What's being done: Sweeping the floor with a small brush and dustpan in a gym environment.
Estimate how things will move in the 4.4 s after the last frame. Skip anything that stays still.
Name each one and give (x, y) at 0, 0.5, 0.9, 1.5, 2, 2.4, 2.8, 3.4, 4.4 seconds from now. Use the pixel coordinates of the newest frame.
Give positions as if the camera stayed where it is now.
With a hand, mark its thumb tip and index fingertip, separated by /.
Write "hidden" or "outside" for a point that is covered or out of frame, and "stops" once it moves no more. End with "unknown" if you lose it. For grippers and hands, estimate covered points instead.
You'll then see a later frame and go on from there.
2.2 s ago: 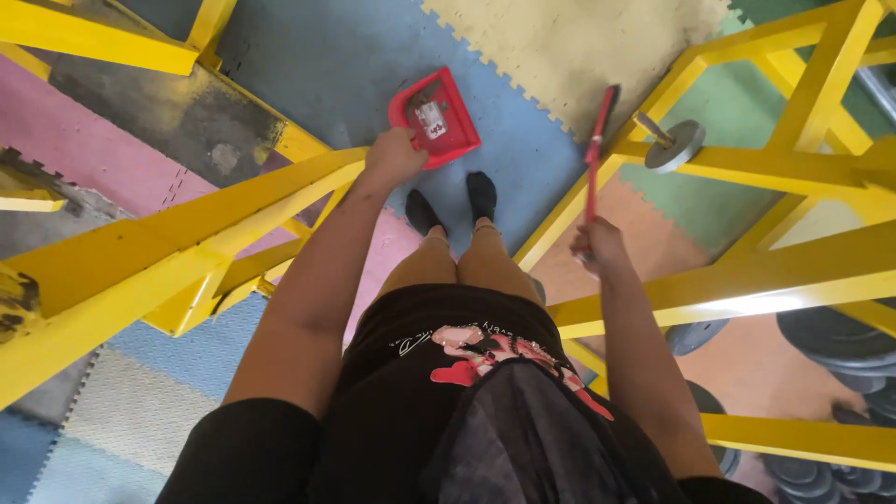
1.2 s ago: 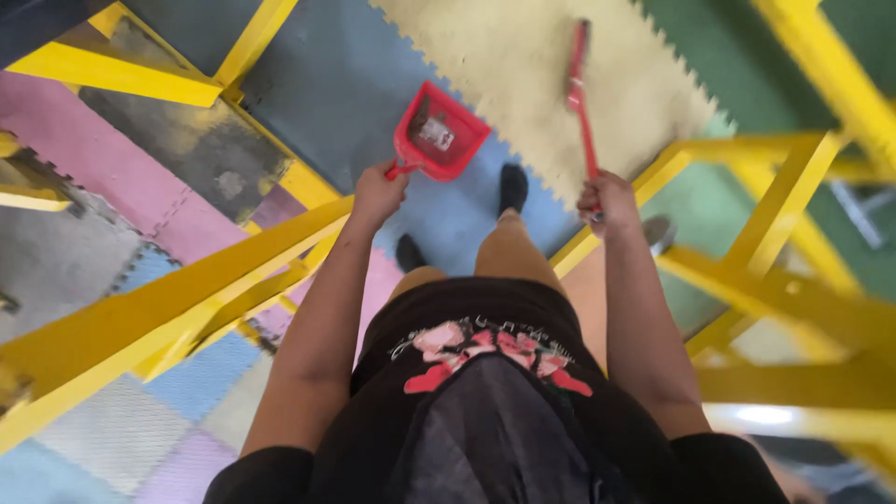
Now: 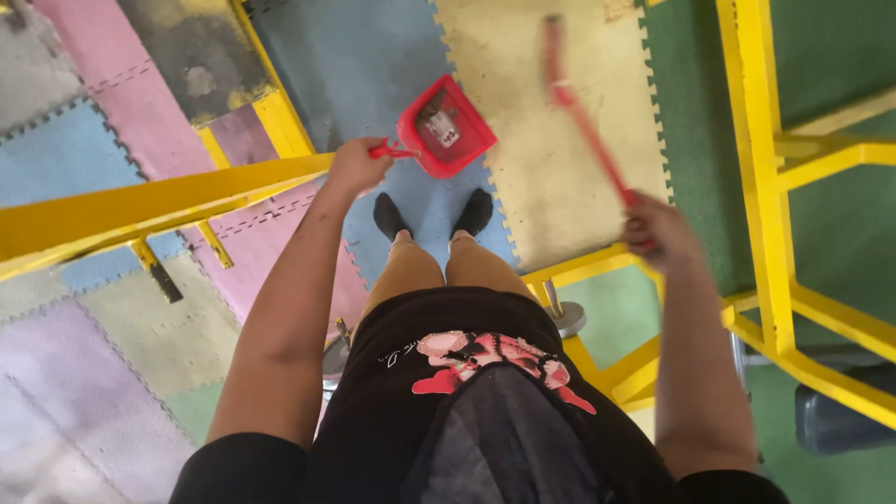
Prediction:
red long-handled dustpan: (445, 127) (416, 110) (403, 102) (345, 49) (325, 44) (345, 16) outside outside (379, 64)
red broom with black bristles: (589, 136) (511, 119) (481, 112) (485, 48) (383, 49) outside outside outside (415, 2)
left hand: (390, 157)/(387, 145) (389, 132)/(381, 122) (355, 131)/(354, 125) (327, 82)/(318, 71) (302, 84)/(302, 78) (314, 62)/(317, 56) (370, 28)/(368, 28) (407, 8)/(396, 15) (373, 114)/(374, 119)
right hand: (630, 209)/(625, 195) (512, 196)/(511, 197) (553, 183)/(538, 160) (478, 128)/(480, 127) (446, 119)/(436, 98) (489, 33)/(488, 20) outside (542, 21)/(510, 5) outside

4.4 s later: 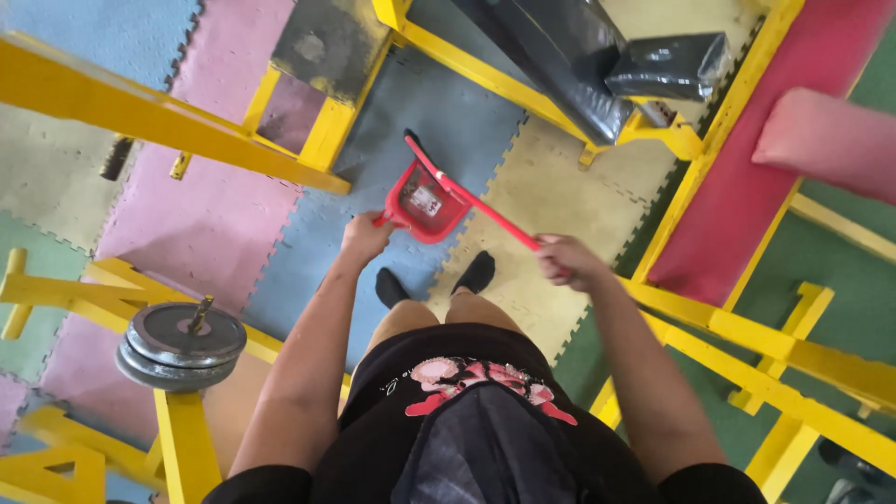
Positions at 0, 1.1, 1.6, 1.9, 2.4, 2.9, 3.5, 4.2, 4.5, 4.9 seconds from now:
red long-handled dustpan: (427, 202) (369, 229) (363, 211) (366, 202) (357, 202) (351, 203) (356, 222) (385, 224) (453, 224) (505, 219)
red broom with black bristles: (479, 204) (403, 229) (473, 143) (427, 195) (429, 109) (398, 211) (460, 193) (464, 265) (570, 272) (647, 254)
left hand: (393, 223)/(390, 223) (350, 247)/(349, 251) (349, 246)/(350, 245) (360, 231)/(358, 235) (359, 229)/(357, 233) (357, 234)/(365, 244) (358, 250)/(355, 258) (368, 259)/(360, 270) (421, 254)/(411, 270) (479, 250)/(467, 265)
right hand: (536, 255)/(526, 239) (444, 284)/(437, 269) (491, 190)/(486, 189) (462, 258)/(461, 241) (469, 148)/(461, 146) (458, 263)/(448, 238) (469, 250)/(466, 245) (497, 330)/(492, 323) (588, 322)/(585, 325) (623, 297)/(625, 302)

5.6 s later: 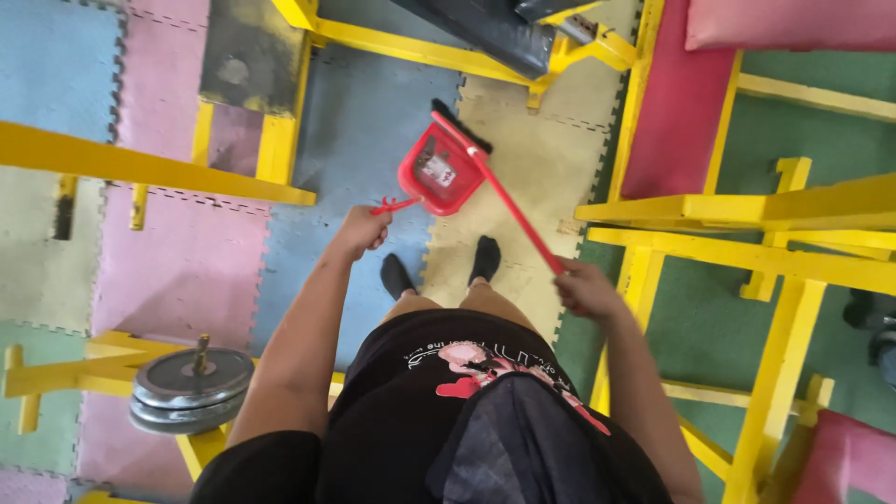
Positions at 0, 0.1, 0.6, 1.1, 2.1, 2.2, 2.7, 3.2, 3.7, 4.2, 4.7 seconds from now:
red long-handled dustpan: (442, 168) (433, 165) (373, 151) (365, 161) (362, 205) (370, 210) (468, 221) (586, 49) outside outside outside
red broom with black bristles: (504, 196) (503, 198) (457, 199) (496, 212) (519, 219) (528, 215) (612, 194) (672, 128) outside outside outside
left hand: (391, 216)/(388, 226) (371, 222)/(370, 230) (323, 279)/(324, 259) (400, 311)/(381, 289) (412, 378)/(381, 348) (410, 387)/(380, 356) (442, 420)/(405, 369) (495, 273)/(466, 215) (497, 2)/outside outside outside
right hand: (554, 279)/(544, 259) (552, 281)/(545, 259) (528, 280)/(516, 257) (588, 289)/(564, 256) (614, 306)/(592, 263) (627, 308)/(606, 265) (694, 321)/(682, 273) (703, 290)/(709, 241) (689, 161)/(702, 116) (705, 52)/(717, 14) outside

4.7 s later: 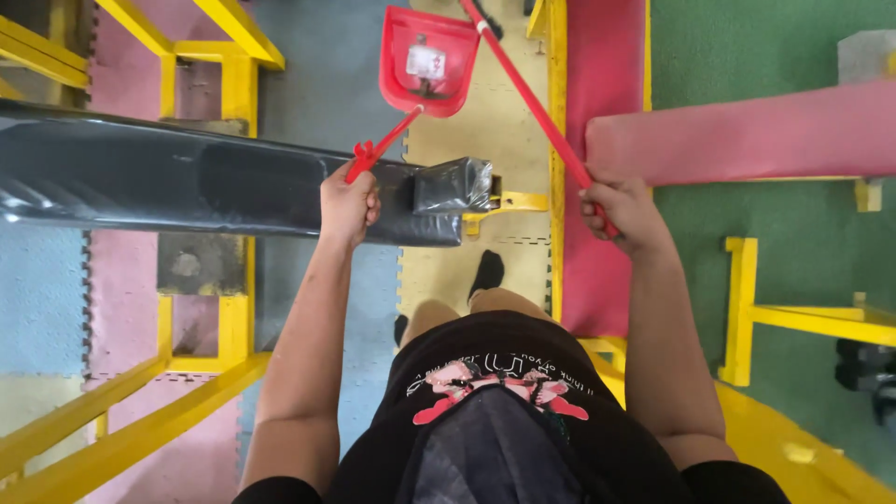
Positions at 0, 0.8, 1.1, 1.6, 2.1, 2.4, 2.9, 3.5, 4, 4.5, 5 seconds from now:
red long-handled dustpan: (427, 63) (421, 67) (419, 74) (410, 74) (421, 55) (455, 60) (471, 61) (470, 63) (455, 95) (419, 97) (396, 97)
red broom with black bristles: (535, 108) (525, 94) (534, 111) (436, 76) (516, 39) (552, 11) (519, 83) (534, 60) (509, 87) (468, 91) (436, 118)
left hand: (370, 180)/(376, 161) (385, 95)/(382, 102) (400, 94)/(389, 101) (403, 92)/(395, 99) (402, 81)/(399, 97) (429, 84)/(425, 93) (470, 83)/(453, 89) (478, 86)/(460, 100) (450, 118)/(445, 125) (413, 130)/(408, 130) (394, 131)/(392, 134)
right hand: (584, 195)/(576, 188) (547, 146)/(548, 150) (532, 150)/(533, 149) (447, 123)/(446, 123) (538, 90)/(537, 89) (565, 67)/(562, 65) (579, 126)/(561, 114) (561, 120)/(556, 117) (570, 142)/(554, 134) (514, 148)/(511, 141) (488, 166)/(478, 158)

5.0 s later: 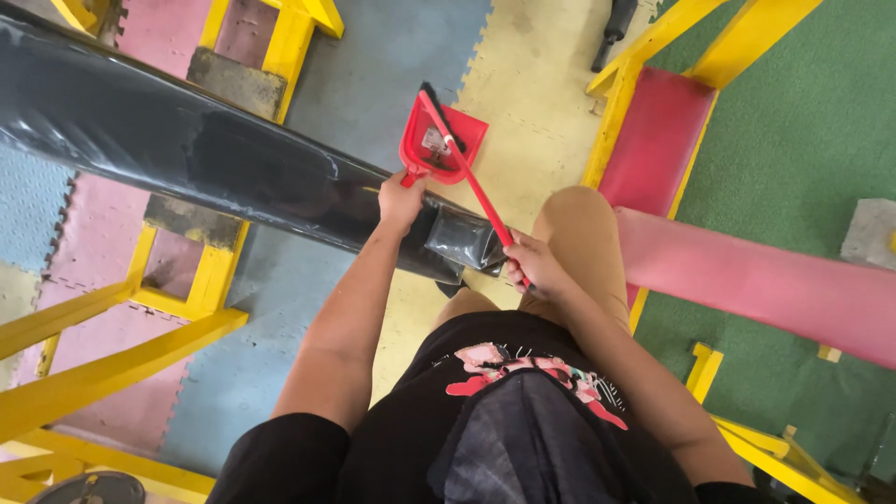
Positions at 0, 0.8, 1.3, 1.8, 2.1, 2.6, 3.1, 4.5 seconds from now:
red long-handled dustpan: (441, 141) (448, 125) (473, 87) (521, 51) (524, 45) (513, 33) (495, 21) (492, 30)
red broom with black bristles: (473, 182) (469, 166) (553, 58) outside (567, 92) outside (533, 33) (573, 9)
left hand: (428, 175)/(425, 173) (421, 166)/(418, 159) (459, 140)/(442, 130) (515, 80)/(498, 85) (522, 74)/(506, 81) (495, 76)/(477, 79) (493, 43)/(477, 51) (496, 44)/(480, 52)
right hand: (507, 247)/(501, 234) (505, 213)/(501, 210) (609, 85)/(600, 86) (636, 37)/(633, 33) (612, 132)/(597, 115) outside (582, 90)/(572, 82) (651, 25)/(640, 23)

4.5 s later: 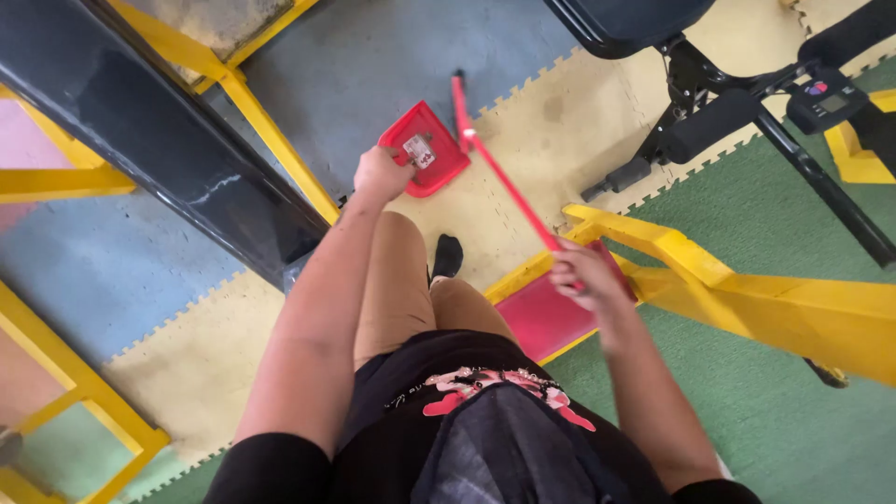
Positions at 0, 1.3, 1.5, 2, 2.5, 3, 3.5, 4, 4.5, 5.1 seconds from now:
red long-handled dustpan: (423, 150) (457, 116) (449, 110) (434, 95) (410, 39) (408, 15) (371, 29) (350, 40) (276, 30) (256, 36)
red broom with black bristles: (507, 185) (531, 244) (483, 190) (510, 178) (440, 106) (536, 65) (515, 25) (415, 40) (460, 24) (367, 59)
left hand: (414, 167)/(402, 159) (441, 124)/(436, 113) (436, 120)/(430, 111) (368, 73)/(379, 61) (373, 48)/(373, 36) (339, 32)/(339, 22) (320, 59)/(311, 54) (302, 69)/(297, 63) (258, 62)/(255, 62) (227, 64)/(228, 63)
right hand: (553, 254)/(551, 242) (484, 284)/(487, 276) (427, 232)/(433, 225) (517, 250)/(515, 247) (409, 175)/(415, 167) (540, 155)/(540, 138) (479, 114)/(497, 94) (491, 97)/(479, 86) (455, 89)/(454, 90) (431, 126)/(428, 109)

